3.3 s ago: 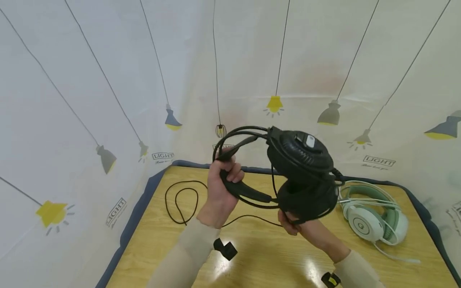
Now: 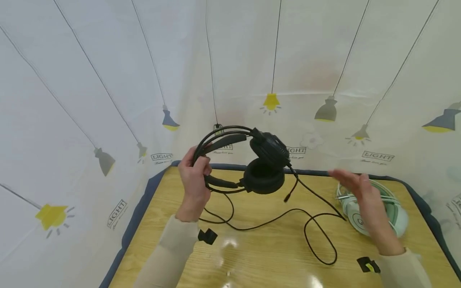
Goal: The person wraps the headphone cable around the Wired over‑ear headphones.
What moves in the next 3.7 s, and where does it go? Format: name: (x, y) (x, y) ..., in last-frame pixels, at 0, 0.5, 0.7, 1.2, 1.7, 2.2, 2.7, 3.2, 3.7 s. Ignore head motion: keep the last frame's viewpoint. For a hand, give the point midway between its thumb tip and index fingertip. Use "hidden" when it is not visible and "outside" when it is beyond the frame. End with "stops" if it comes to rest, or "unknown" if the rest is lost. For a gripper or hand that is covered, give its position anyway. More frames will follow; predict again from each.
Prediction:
black wired over-ear headphones: (251, 160) (252, 164) (260, 196) (263, 209) (266, 205) (264, 187) (262, 160) (269, 152) (280, 158)
left hand: (211, 151) (208, 148) (220, 160) (242, 175) (250, 174) (248, 165) (225, 153) (226, 148) (233, 149)
right hand: (338, 174) (315, 210) (315, 196) (291, 184) (289, 184) (287, 175) (279, 195) (273, 204) (275, 206)

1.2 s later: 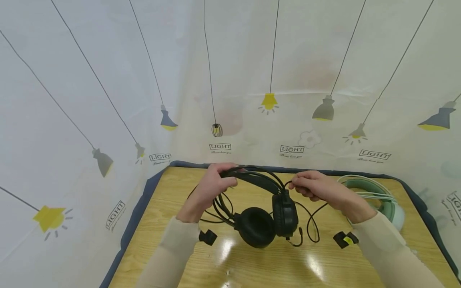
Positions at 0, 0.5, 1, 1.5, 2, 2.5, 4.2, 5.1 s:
black wired over-ear headphones: (262, 208) (265, 204) (263, 186) (261, 159) (268, 152) (279, 157) (272, 233) (265, 211)
left hand: (241, 174) (249, 174) (247, 165) (224, 152) (225, 147) (232, 148) (241, 187) (244, 179)
right hand: (289, 183) (287, 183) (286, 174) (277, 194) (272, 203) (274, 205) (297, 212) (288, 187)

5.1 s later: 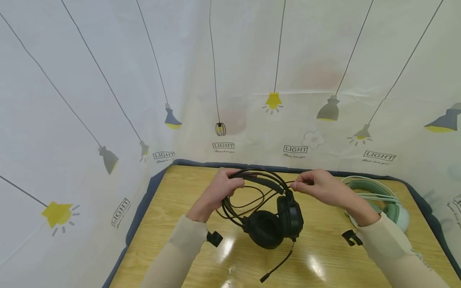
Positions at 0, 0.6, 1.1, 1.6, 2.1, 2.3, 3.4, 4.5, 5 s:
black wired over-ear headphones: (268, 210) (273, 200) (271, 192) (265, 188) (263, 180) (264, 174) (282, 169) (280, 163) (278, 169)
left hand: (248, 178) (249, 172) (241, 171) (235, 167) (231, 164) (230, 162) (240, 160) (232, 164) (233, 157)
right hand: (291, 187) (292, 178) (293, 179) (290, 191) (279, 197) (274, 203) (272, 214) (293, 217) (300, 200)

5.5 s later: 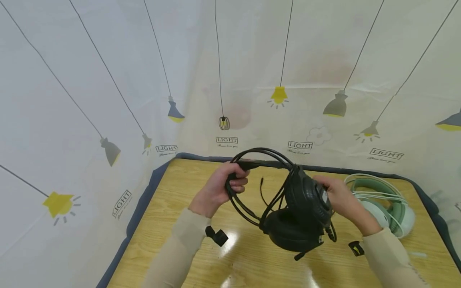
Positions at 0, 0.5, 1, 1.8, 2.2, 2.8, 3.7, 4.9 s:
black wired over-ear headphones: (287, 202) (277, 221) (266, 220) (263, 203) (264, 196) (266, 183) (275, 170) (281, 154)
left hand: (249, 168) (253, 179) (251, 182) (250, 175) (247, 167) (240, 159) (243, 156) (239, 149)

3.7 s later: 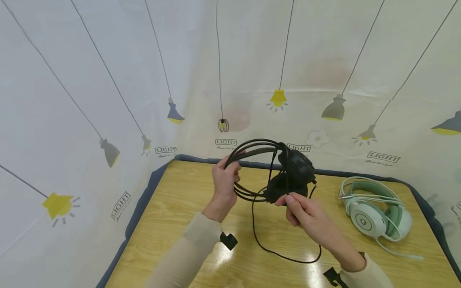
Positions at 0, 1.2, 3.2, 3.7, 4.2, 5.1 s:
black wired over-ear headphones: (274, 172) (280, 157) (291, 176) (293, 206) (286, 223) (272, 233)
left hand: (243, 158) (239, 151) (243, 158) (254, 168) (260, 179) (258, 194)

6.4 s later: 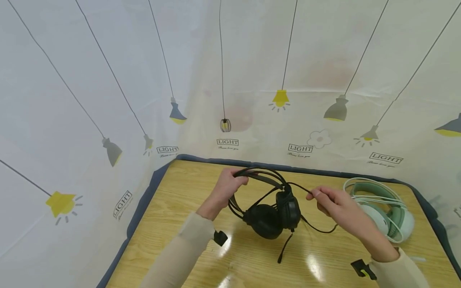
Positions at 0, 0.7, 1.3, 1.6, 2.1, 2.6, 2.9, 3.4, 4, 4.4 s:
black wired over-ear headphones: (269, 204) (270, 194) (277, 185) (278, 178) (280, 172) (284, 169) (286, 170) (287, 171) (283, 169) (284, 187)
left hand: (250, 175) (244, 168) (243, 165) (242, 165) (242, 162) (244, 161) (245, 160) (246, 161) (238, 160) (241, 163)
right hand: (307, 193) (299, 198) (284, 203) (277, 206) (272, 208) (269, 213) (271, 213) (270, 215) (288, 221) unknown

